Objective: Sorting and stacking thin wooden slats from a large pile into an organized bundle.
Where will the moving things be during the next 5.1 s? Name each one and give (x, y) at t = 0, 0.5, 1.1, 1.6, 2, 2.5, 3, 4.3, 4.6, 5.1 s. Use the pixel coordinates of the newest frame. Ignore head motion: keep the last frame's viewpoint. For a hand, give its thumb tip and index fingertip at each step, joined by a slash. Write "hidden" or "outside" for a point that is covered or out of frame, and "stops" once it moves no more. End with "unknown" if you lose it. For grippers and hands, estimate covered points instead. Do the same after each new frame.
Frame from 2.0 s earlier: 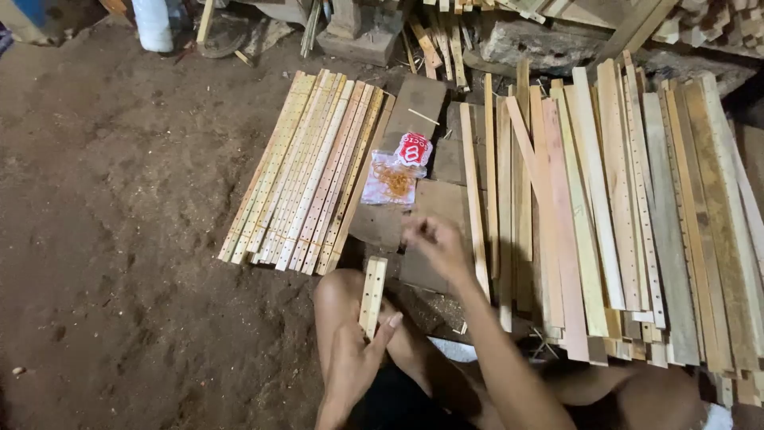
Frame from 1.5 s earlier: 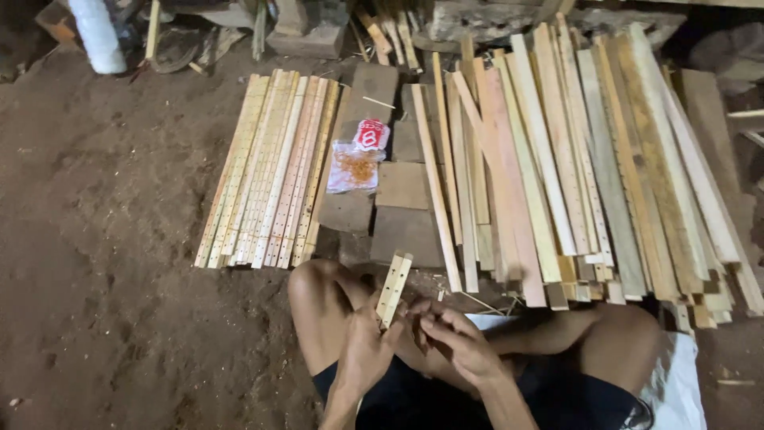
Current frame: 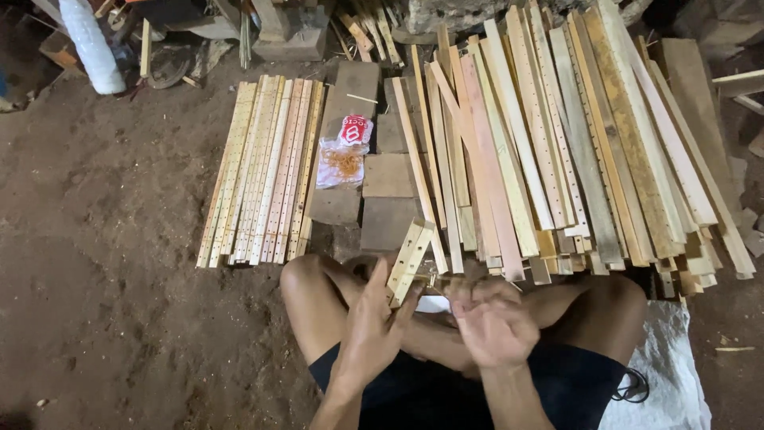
banded pair of pale drilled slats: (388, 305) (387, 342) (389, 336) (393, 317) (418, 295) (396, 241) (301, 188) (307, 160) stops
orange rubber band: (414, 275) (436, 296) (419, 309) (410, 286) (445, 252) (419, 174) (306, 105) hidden hidden hidden
left hand: (416, 294)/(412, 259) (422, 324)/(413, 275) (418, 326)/(393, 277) (405, 320)/(375, 244) (431, 321)/(407, 283) (344, 329)/(345, 327) (284, 293)/(273, 284) (302, 207)/(291, 188) (370, 207)/(370, 200) (497, 213)/(490, 198)
right hand: (494, 307)/(481, 296) (465, 287)/(452, 249) (424, 290)/(420, 272) (409, 295)/(406, 276) (444, 267)/(444, 250) (409, 215)/(416, 202) (291, 194)/(294, 193) (312, 196)/(316, 192) (387, 204)/(386, 199) (514, 215)/(511, 202)

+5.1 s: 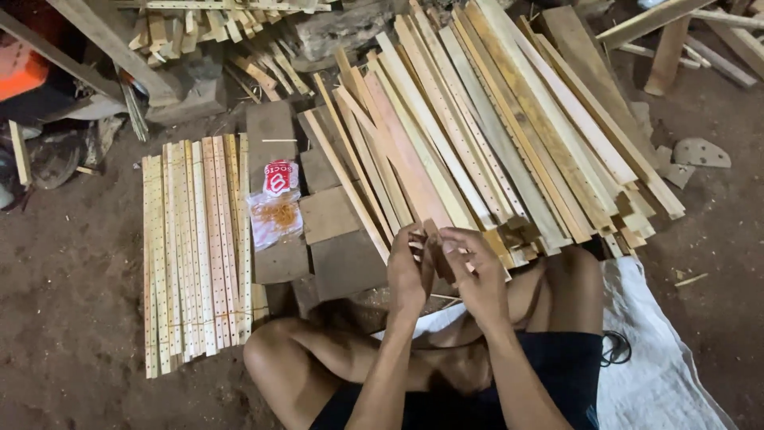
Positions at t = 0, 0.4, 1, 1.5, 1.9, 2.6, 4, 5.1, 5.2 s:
pinkish drilled wooden slat: hidden (404, 173) (375, 213) (334, 262) (313, 285) (313, 294) (337, 266) (351, 363) (340, 377)
tan drilled wooden slat: (350, 191) (350, 191) (350, 191) (350, 191) (355, 193) (358, 199) (358, 266) (376, 346) (367, 360)
left hand: (435, 242)/(425, 228) (422, 221)/(421, 223) (430, 315)/(404, 285) (327, 276)/(332, 259) (305, 281)/(318, 268) (308, 289)/(317, 275) (345, 290)/(360, 294) (357, 416)/(365, 397) (353, 400)/(362, 382)
right hand: (449, 244)/(443, 231) (461, 245)/(455, 231) (398, 276)/(401, 248) (367, 314)/(358, 291) (363, 262)/(365, 252) (360, 236)/(362, 216) (368, 335)/(359, 325) (349, 283)/(350, 246) (340, 305)/(340, 267)

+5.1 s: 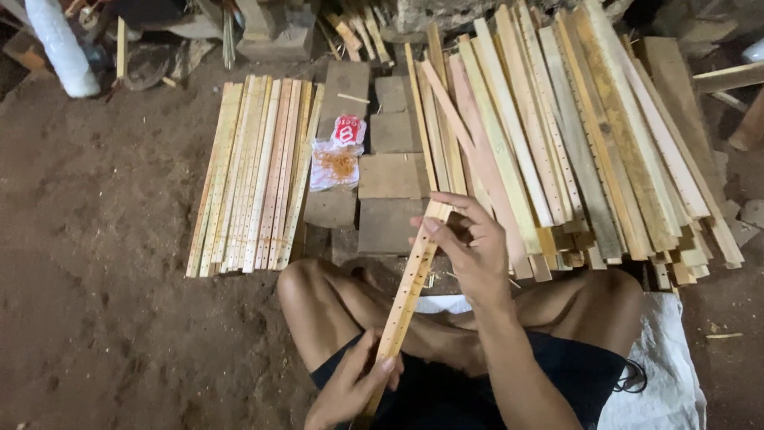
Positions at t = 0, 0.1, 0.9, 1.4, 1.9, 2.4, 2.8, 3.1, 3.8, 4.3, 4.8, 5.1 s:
pinkish drilled wooden slat: (402, 305) (389, 315) (341, 307) (331, 290) (330, 293) (375, 315) (395, 327) (405, 340) (389, 310) (399, 320) (400, 332) (404, 329)
tan drilled wooden slat: (409, 307) (394, 317) (331, 290) (315, 267) (319, 274) (383, 313) (407, 330) (419, 345) (399, 311) (409, 322) (411, 337) (415, 334)
left hand: (392, 356)/(398, 344) (393, 340)/(401, 329) (348, 296)/(359, 299) (336, 280)/(351, 283) (358, 281)/(348, 272) (392, 310)/(399, 297) (422, 318)/(420, 290) (435, 331)/(436, 302) (421, 296)/(405, 250) (430, 306)/(411, 262) (429, 324)/(423, 276) (430, 322)/(422, 272)
right hand: (426, 227)/(433, 196) (409, 247)/(415, 214) (347, 198)/(348, 192) (335, 187)/(336, 185) (355, 231)/(349, 221) (434, 299)/(424, 278) (450, 299)/(447, 277) (436, 310)/(428, 264) (462, 314)/(468, 322) (466, 259)/(448, 228) (433, 276)/(430, 260) (435, 272)/(429, 250)

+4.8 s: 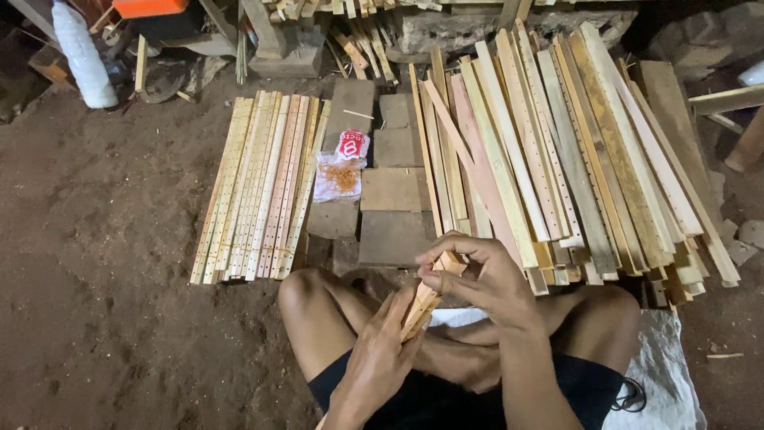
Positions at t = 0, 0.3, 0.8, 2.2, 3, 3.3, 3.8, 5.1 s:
pinkish drilled wooden slat: (394, 337) (398, 334) (385, 322) (346, 298) (347, 329) (336, 320) (329, 300) (389, 351)
tan drilled wooden slat: (401, 339) (405, 336) (392, 323) (348, 308) (353, 329) (343, 320) (334, 300) (395, 355)
orange rubber band: (412, 280) (408, 281) (402, 283) (226, 361) hidden hidden hidden hidden
left hand: (423, 331)/(418, 283) (424, 328)/(416, 278) (411, 318)/(391, 269) (264, 348)/(319, 330) (361, 313)/(364, 318) (348, 299)/(352, 306) (342, 284)/(348, 290) (427, 337)/(422, 319)
right hand: (426, 281)/(423, 266) (427, 277)/(422, 256) (399, 302)/(390, 261) (456, 253)/(465, 220) (361, 278)/(358, 264) (349, 227)/(347, 219) (338, 200)/(340, 199) (431, 324)/(421, 292)

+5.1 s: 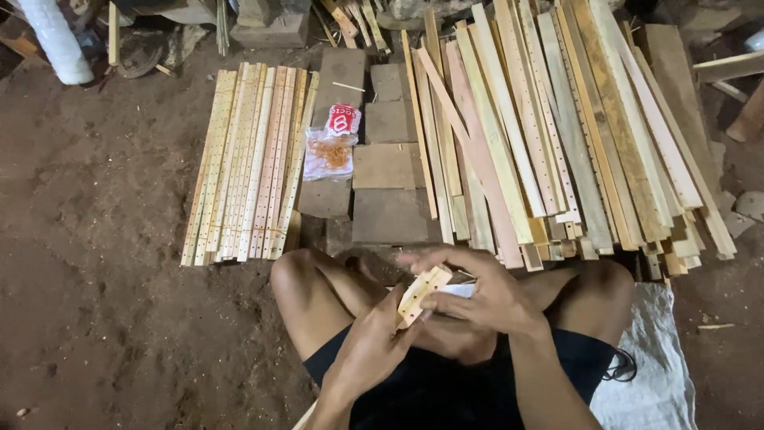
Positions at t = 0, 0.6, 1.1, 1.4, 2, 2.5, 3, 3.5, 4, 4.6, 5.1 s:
pinkish drilled wooden slat: (382, 334) (373, 314) (378, 312) (383, 329) (385, 323) (386, 310) (390, 301) (371, 243) (271, 148) (281, 142) (289, 145)
tan drilled wooden slat: (388, 338) (380, 316) (385, 314) (389, 333) (391, 326) (393, 313) (397, 302) (378, 244) (276, 147) (287, 141) (294, 145)
orange rubber band: hidden (397, 297) hidden hidden hidden (397, 287) (394, 278) (383, 167) hidden hidden hidden
left hand: (421, 320)/(417, 302) (392, 303)/(384, 263) (402, 301)/(398, 274) (410, 316)/(399, 284) (408, 315)/(385, 266) (397, 315)/(379, 248) (401, 305)/(379, 259) (317, 339)/(315, 335) (249, 221)/(231, 201) (263, 193)/(256, 170) (259, 198)/(265, 170)
right hand: (426, 308)/(417, 275) (408, 331)/(423, 320) (464, 288)/(463, 260) (447, 285)/(433, 246) (410, 288)/(405, 271) (399, 305)/(396, 286) (402, 275)/(397, 266) (380, 175)/(378, 182) (231, 195)/(257, 167) (263, 171)/(270, 150) (267, 182)/(263, 165)

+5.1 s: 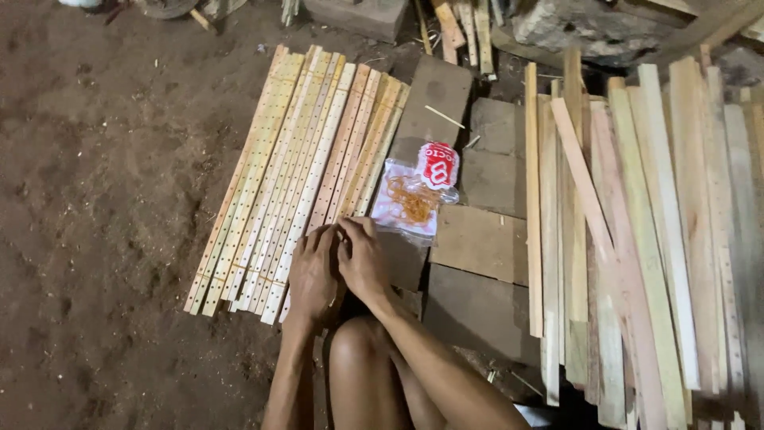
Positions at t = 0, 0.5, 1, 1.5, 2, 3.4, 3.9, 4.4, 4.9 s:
pinkish drilled wooden slat: (358, 179) (351, 199) stops
tan drilled wooden slat: (365, 182) (357, 203) stops
pale yellow drilled slat: (648, 245) (648, 245) (648, 245) (633, 241) (623, 235) (539, 279) (525, 268) (517, 272) (601, 403)
pink drilled wooden slat: hidden hidden hidden hidden hidden (747, 342) (632, 350) (594, 335) outside
left hand: (323, 261)/(338, 226) (425, 319)/(420, 297) (611, 416)/(621, 400) outside/(687, 398) outside/(654, 383) (642, 419)/(603, 369) (615, 426)/(624, 413) outside/(523, 410) outside
right hand: (339, 245)/(338, 221) (439, 318)/(438, 297) (642, 418)/(640, 397) (698, 407)/(724, 388) (690, 405)/(699, 378) outside/(716, 425) outside outside outside

